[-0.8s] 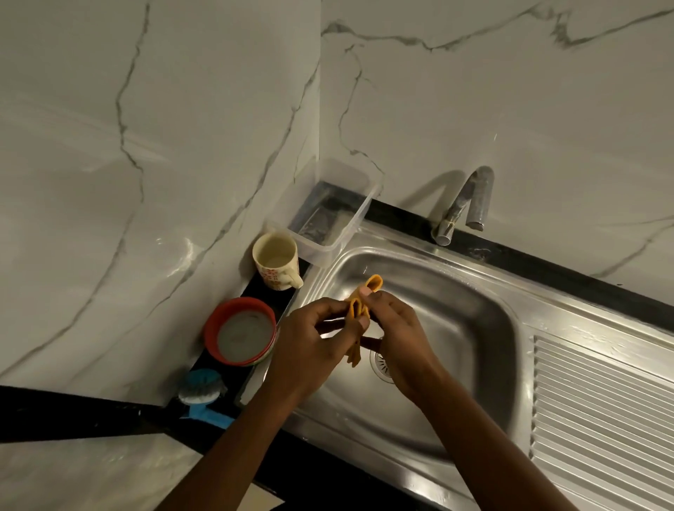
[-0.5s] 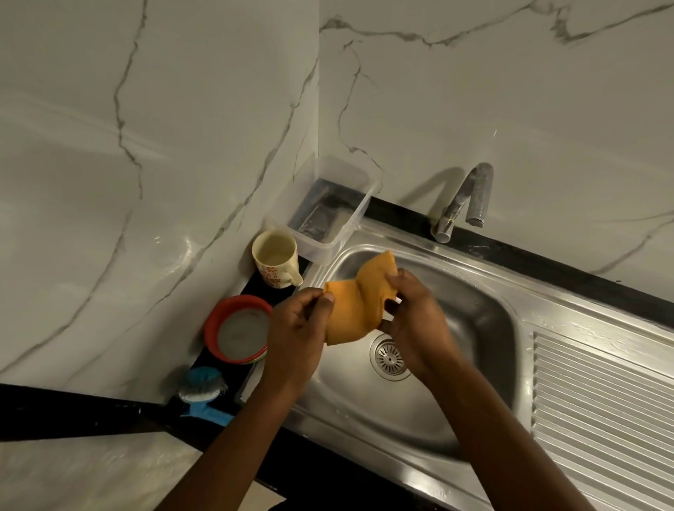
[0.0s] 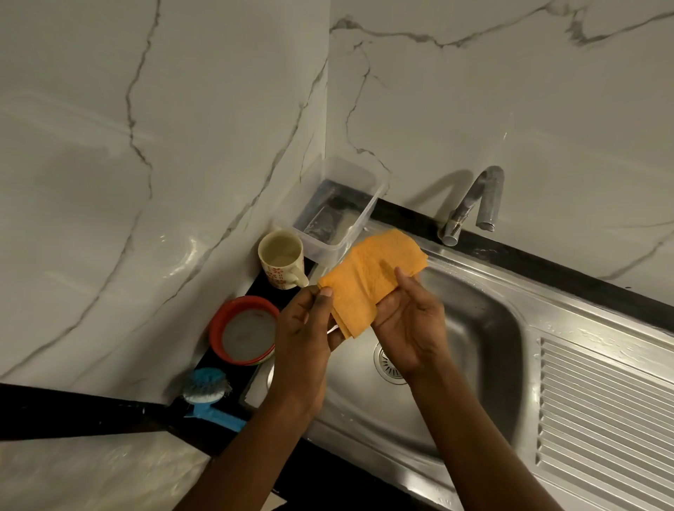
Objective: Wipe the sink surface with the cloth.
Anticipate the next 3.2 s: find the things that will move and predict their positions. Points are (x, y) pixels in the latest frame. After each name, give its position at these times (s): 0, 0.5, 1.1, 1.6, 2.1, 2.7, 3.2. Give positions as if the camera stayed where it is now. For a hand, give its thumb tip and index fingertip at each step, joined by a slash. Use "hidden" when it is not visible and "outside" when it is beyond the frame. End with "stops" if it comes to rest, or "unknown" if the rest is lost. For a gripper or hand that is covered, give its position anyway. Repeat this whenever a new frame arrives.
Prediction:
orange cloth: (371, 276) (344, 188) (320, 220) (333, 221) stops
left hand: (327, 289)/(342, 286) (329, 294)/(328, 291) (315, 316)/(320, 310) (321, 336)/(327, 323) (314, 434)/(317, 419) (182, 469)/(186, 451) (150, 450)/(157, 440)
right hand: (390, 272)/(383, 257) (348, 190)/(357, 165) (309, 191)/(327, 200) (350, 182)/(339, 182) (395, 437)/(378, 414) (239, 454)/(239, 425) (227, 437)/(227, 410)

